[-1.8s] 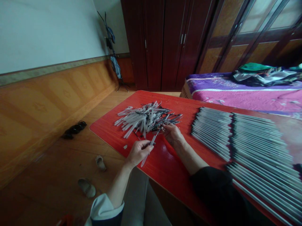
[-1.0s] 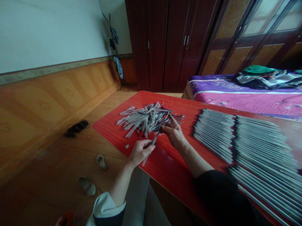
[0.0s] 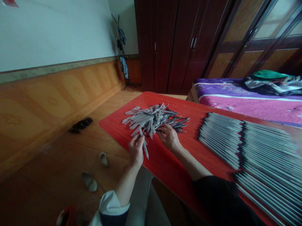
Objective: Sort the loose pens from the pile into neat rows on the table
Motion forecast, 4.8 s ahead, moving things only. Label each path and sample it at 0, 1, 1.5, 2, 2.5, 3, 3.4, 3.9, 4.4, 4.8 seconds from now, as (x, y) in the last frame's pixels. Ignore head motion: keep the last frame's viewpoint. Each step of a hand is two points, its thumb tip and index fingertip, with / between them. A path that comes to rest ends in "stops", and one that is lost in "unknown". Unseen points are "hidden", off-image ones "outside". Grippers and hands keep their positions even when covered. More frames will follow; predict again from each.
translucent grey pen barrel: (144, 146) (153, 149) stops
small black pen tip: hidden hidden hidden (168, 137) (161, 135) stops
left hand: (143, 135)/(144, 136) (154, 141)/(153, 133) (156, 144)/(155, 133) (158, 145)/(158, 139) (158, 145)/(159, 141) (158, 145)/(159, 140) (158, 144)/(159, 139) (158, 144)/(159, 139) (159, 143)/(160, 143) (159, 144)/(160, 143)
right hand: (157, 131)/(153, 132) (163, 140)/(161, 139) (162, 142)/(163, 144) (167, 133)/(168, 135) (163, 133)/(161, 134) stops

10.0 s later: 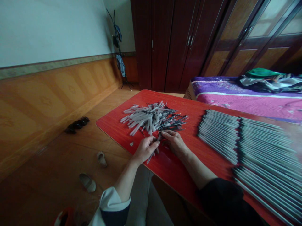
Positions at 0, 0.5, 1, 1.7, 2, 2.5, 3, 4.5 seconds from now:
translucent grey pen barrel: (154, 149) (154, 149) (153, 149) (154, 149) (152, 146) (149, 143) (150, 143) (150, 138)
left hand: (159, 141)/(160, 144) (160, 142)/(160, 144) (160, 143)/(160, 144) (160, 142)/(161, 143) (155, 137)/(155, 138) (149, 134)/(149, 138) (150, 135)/(150, 139) (143, 132)/(143, 133)
right hand: (162, 131)/(160, 133) (162, 132)/(160, 133) (161, 132)/(161, 136) (161, 131)/(161, 135) (169, 125)/(168, 126) (166, 119)/(165, 119) (166, 120)/(165, 119) (162, 145)/(162, 147)

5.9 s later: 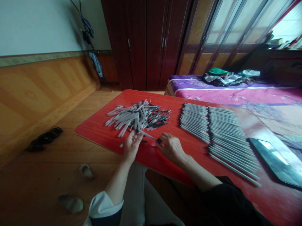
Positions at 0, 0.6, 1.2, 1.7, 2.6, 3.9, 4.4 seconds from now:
translucent grey pen barrel: (149, 136) (191, 133) hidden hidden hidden hidden hidden
small black pen tip: (159, 141) (201, 138) hidden hidden hidden hidden hidden
translucent grey pen barrel: hidden hidden hidden hidden (141, 138) (146, 146) (146, 146)
left hand: (142, 133)/(142, 132) (140, 133)/(141, 130) (139, 132)/(140, 130) (139, 132)/(140, 130) (141, 132)/(141, 130) (148, 139)/(150, 134) (149, 140)/(151, 135)
right hand: (159, 141)/(160, 144) (200, 138)/(201, 140) (153, 119)/(156, 125) (150, 119)/(150, 125) (161, 128)/(160, 130) (155, 116)/(155, 111) (154, 118)/(156, 107)

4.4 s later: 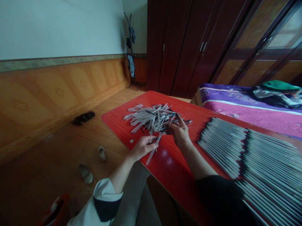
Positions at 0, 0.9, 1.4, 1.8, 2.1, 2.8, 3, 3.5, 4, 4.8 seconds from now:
thin pen refill: (169, 123) (159, 131) hidden hidden hidden hidden hidden hidden hidden hidden
left hand: (158, 145)/(161, 141) (157, 141)/(159, 137) (155, 140)/(156, 132) (155, 138)/(154, 131) (155, 139)/(154, 130) (155, 140)/(156, 131) (155, 141)/(156, 132) (156, 141)/(158, 133) stops
right hand: (170, 124)/(175, 113) (161, 128)/(159, 133) (176, 126)/(174, 125) (171, 129)/(173, 129) (169, 130)/(172, 129) (165, 128)/(162, 126) (165, 129)/(163, 126) (163, 131)/(162, 128) (162, 131)/(160, 129) (161, 132)/(160, 132)

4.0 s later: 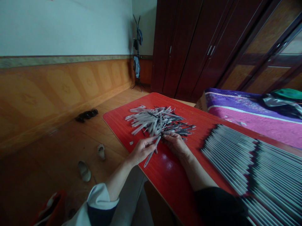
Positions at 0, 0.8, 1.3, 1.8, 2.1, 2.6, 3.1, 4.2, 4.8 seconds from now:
left hand: (157, 145)/(160, 137) (157, 146)/(160, 137) (159, 146)/(161, 145) (158, 146)/(161, 145) (157, 146)/(159, 145) (157, 145)/(160, 144) stops

